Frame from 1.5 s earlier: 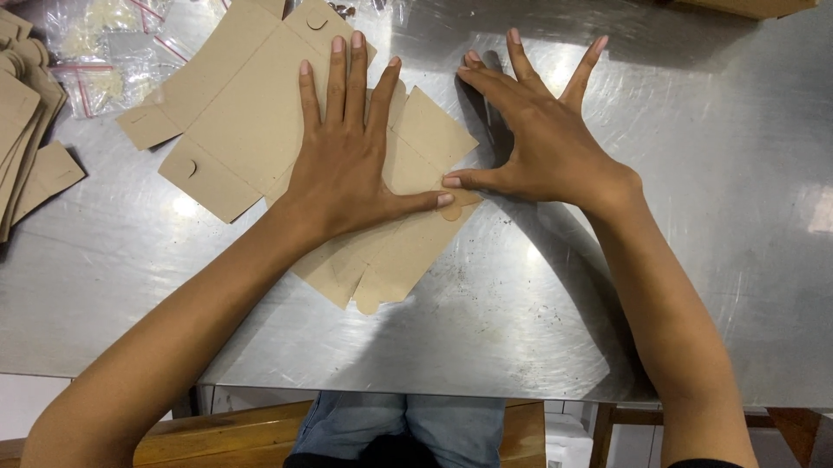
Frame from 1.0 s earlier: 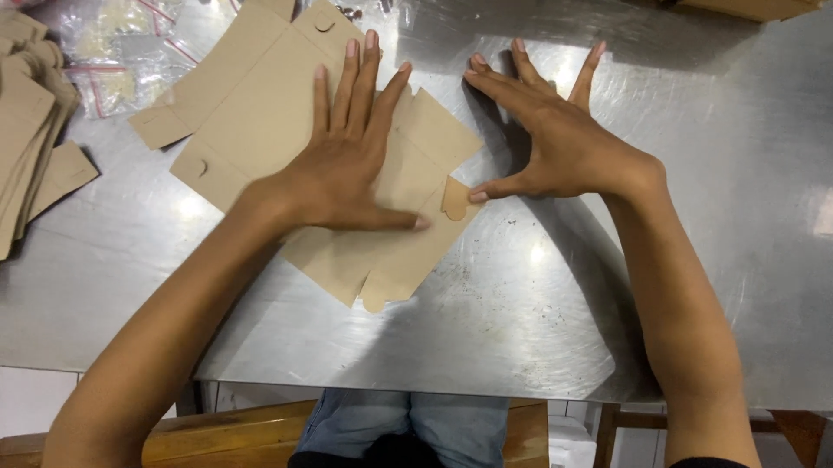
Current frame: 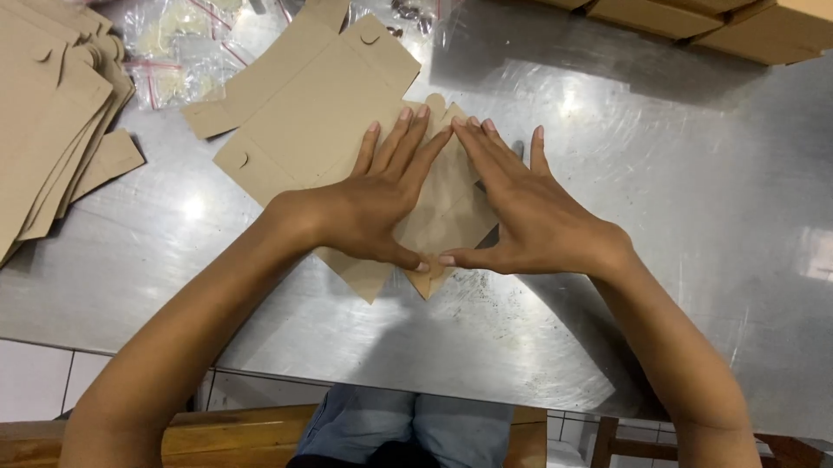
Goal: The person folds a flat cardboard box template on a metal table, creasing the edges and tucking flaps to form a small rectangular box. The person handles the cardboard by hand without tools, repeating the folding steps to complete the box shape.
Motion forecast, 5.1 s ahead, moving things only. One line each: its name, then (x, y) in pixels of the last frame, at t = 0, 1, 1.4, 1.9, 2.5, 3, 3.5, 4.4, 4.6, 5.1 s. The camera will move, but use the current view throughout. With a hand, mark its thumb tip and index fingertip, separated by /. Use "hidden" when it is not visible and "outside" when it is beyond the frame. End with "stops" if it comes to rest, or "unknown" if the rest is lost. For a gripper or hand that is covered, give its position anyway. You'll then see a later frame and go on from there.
left hand: (427, 275)/(447, 128) (415, 289)/(441, 127) (428, 304)/(444, 131) (417, 284)/(444, 131) (410, 273)/(443, 130) (423, 298)/(445, 132) (428, 303)/(447, 135) (406, 273)/(448, 136) (409, 280)/(447, 135) (430, 307)/(447, 134)

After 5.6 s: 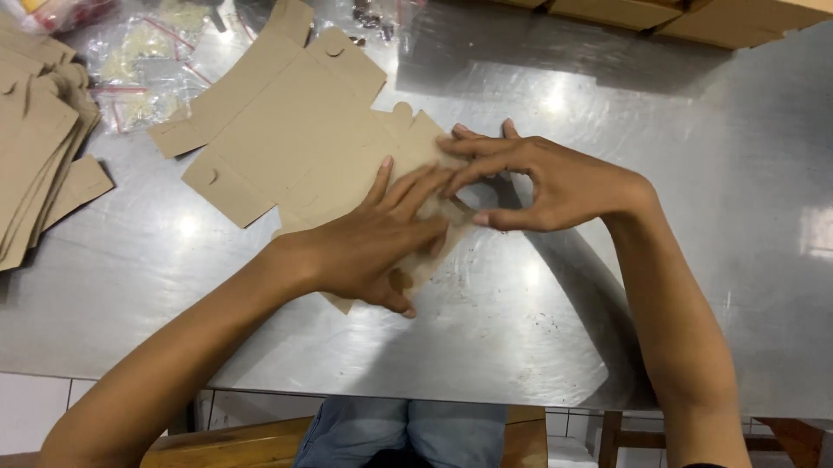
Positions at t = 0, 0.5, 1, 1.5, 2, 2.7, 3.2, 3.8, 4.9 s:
brown cardboard box template: (325, 165) (341, 154) (342, 148) (343, 154) (345, 153) (349, 170) stops
left hand: (411, 317)/(424, 258) (380, 293)/(372, 279) (342, 255)/(337, 256) (362, 268)/(333, 261) (378, 274)/(393, 231) (418, 280)/(428, 230) (407, 272)/(447, 129) (409, 272)/(455, 176) (417, 256)/(449, 183)
right hand: (478, 225)/(447, 200) (485, 208)/(467, 181) (476, 139)/(468, 151) (472, 137)/(473, 146) (471, 146)/(473, 144) (457, 162)/(465, 150) (471, 139)/(456, 137) (463, 179)/(458, 134) (433, 148)/(449, 103)

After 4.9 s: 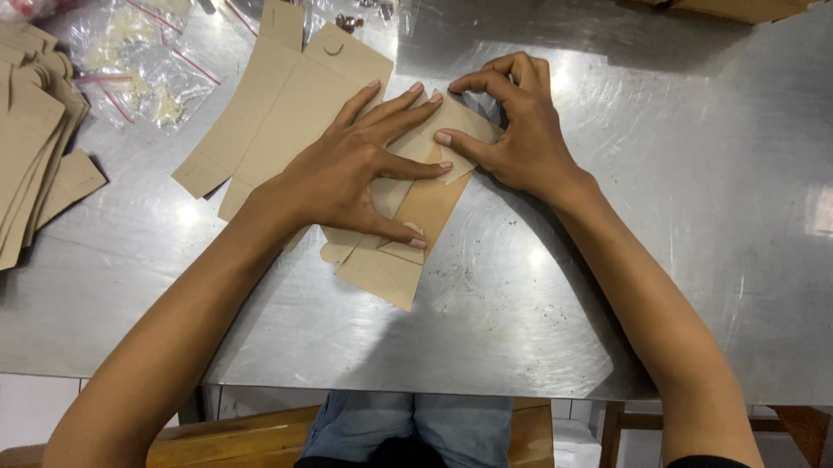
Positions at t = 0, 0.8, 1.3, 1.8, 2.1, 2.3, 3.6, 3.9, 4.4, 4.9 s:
left hand: (421, 249)/(453, 174) (424, 244)/(454, 170) (422, 243)/(453, 169) (415, 247)/(447, 171) (416, 245)/(447, 171) (416, 245)/(444, 174) (418, 245)/(448, 172) (417, 244)/(448, 171) (425, 213)/(446, 146) (429, 192)/(464, 164)
right hand: (436, 136)/(452, 89) (453, 161)/(454, 100) (438, 139)/(454, 97) (466, 170)/(471, 103) (428, 247)/(444, 161) (405, 263)/(427, 154) (410, 265)/(448, 124) (407, 264)/(447, 128) (386, 256)/(433, 140) (402, 271)/(417, 251)

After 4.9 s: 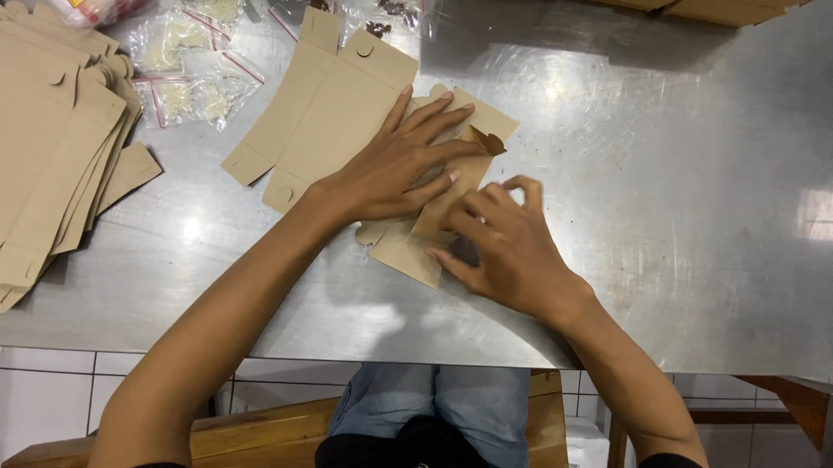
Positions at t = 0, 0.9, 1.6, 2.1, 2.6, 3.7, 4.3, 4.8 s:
brown cardboard box template: (374, 148) (391, 158) (419, 166) (442, 165) (434, 161) (397, 157) (419, 157) (416, 156)
left hand: (454, 176)/(485, 151) (444, 272)/(474, 239) (447, 182)/(451, 158) (464, 211)/(478, 159) (458, 190)/(477, 155) (393, 113)/(399, 50) (467, 197)/(467, 102) (464, 237)/(462, 103)
right hand: (431, 249)/(445, 229) (520, 135)/(520, 156) (548, 158)/(549, 111) (562, 178)/(570, 117) (543, 114)/(542, 52) (420, 139)/(413, 105) (471, 184)/(468, 137) (459, 208)/(479, 103)

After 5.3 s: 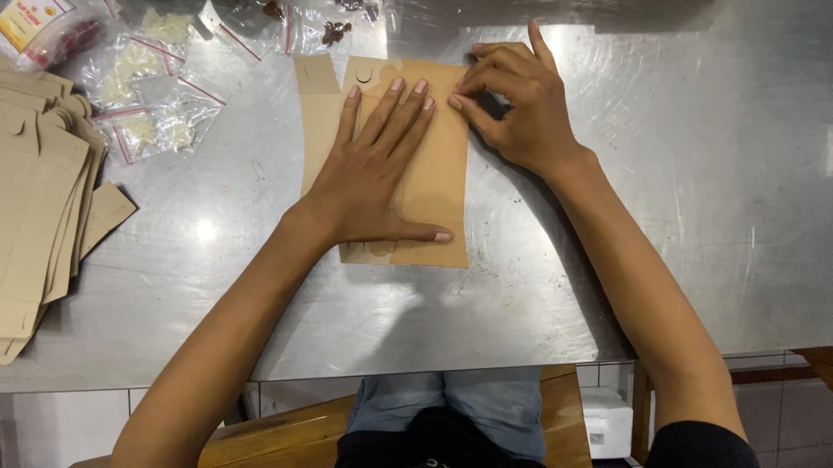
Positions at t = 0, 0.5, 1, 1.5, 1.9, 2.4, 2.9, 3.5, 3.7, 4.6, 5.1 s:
right hand: (449, 96)/(463, 95) (448, 190)/(461, 120) (446, 206)/(460, 120) (458, 110)/(469, 106) (457, 134)/(462, 83) (457, 199)/(462, 86) (449, 222)/(455, 91) (458, 123)/(469, 64) (460, 105)/(467, 62) (445, 233)/(454, 91) (448, 153)/(465, 75)

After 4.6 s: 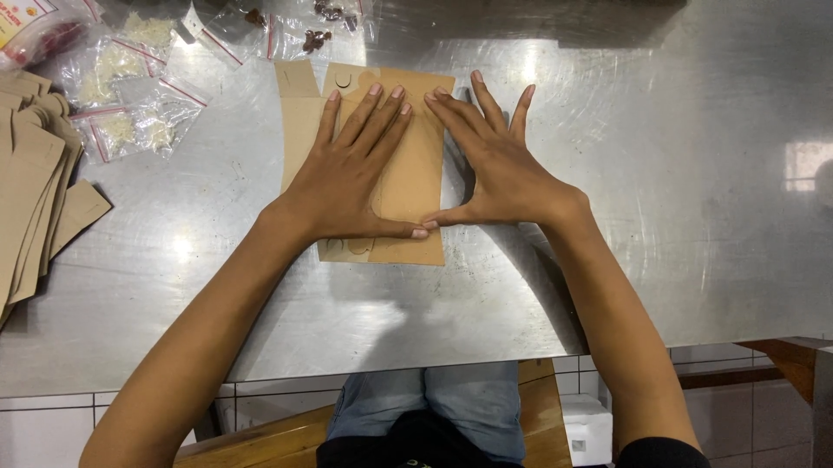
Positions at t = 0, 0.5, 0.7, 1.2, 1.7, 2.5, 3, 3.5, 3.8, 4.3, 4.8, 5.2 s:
brown cardboard box template: (367, 164) (367, 164) (367, 163) (367, 163) (367, 164) (368, 165) (368, 164) (368, 165) (370, 164) (373, 162) (377, 163) (413, 165)
left hand: (427, 240)/(411, 107) (426, 241)/(410, 107) (425, 241)/(410, 107) (426, 239)/(410, 106) (426, 241)/(411, 106) (376, 115)/(348, 88) (356, 94)/(348, 104) (354, 88)/(359, 94) (376, 111)/(366, 86) (347, 79)/(363, 54) (383, 141)/(427, 99) (443, 209)/(478, 174)
right hand: (423, 231)/(430, 96) (426, 155)/(441, 81) (434, 126)/(439, 84) (427, 166)/(438, 81) (426, 229)/(429, 89) (449, 120)/(432, 97) (460, 124)/(430, 102) (462, 123)/(433, 102) (459, 124)/(433, 103) (458, 122)/(434, 105) (523, 87)/(502, 58) (520, 107)/(528, 50)

